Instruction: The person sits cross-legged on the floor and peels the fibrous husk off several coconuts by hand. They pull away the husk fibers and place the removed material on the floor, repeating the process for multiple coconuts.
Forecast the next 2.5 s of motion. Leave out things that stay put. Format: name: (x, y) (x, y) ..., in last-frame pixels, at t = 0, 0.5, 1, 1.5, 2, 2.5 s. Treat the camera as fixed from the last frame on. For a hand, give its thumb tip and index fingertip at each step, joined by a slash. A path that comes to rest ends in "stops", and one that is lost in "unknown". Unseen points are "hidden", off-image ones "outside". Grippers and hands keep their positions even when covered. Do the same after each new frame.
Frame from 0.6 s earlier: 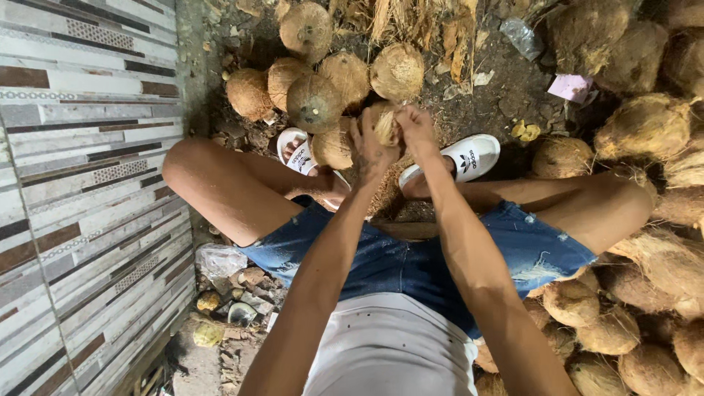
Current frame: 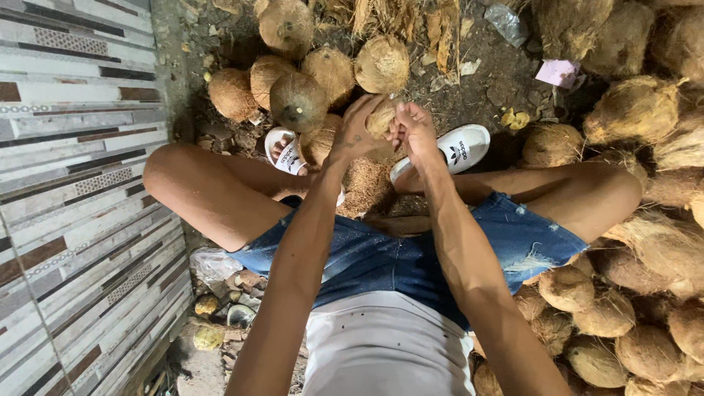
left hand: (401, 148)/(390, 96) (393, 141)/(366, 88) (393, 147)/(366, 88) (392, 141)/(349, 89) (377, 136)/(359, 92) (383, 130)/(359, 96)
right hand: (397, 103)/(397, 120) (396, 94)/(392, 112) (390, 108)/(388, 127) (394, 106)/(389, 120) (380, 108)/(381, 129) (375, 110)/(392, 126)

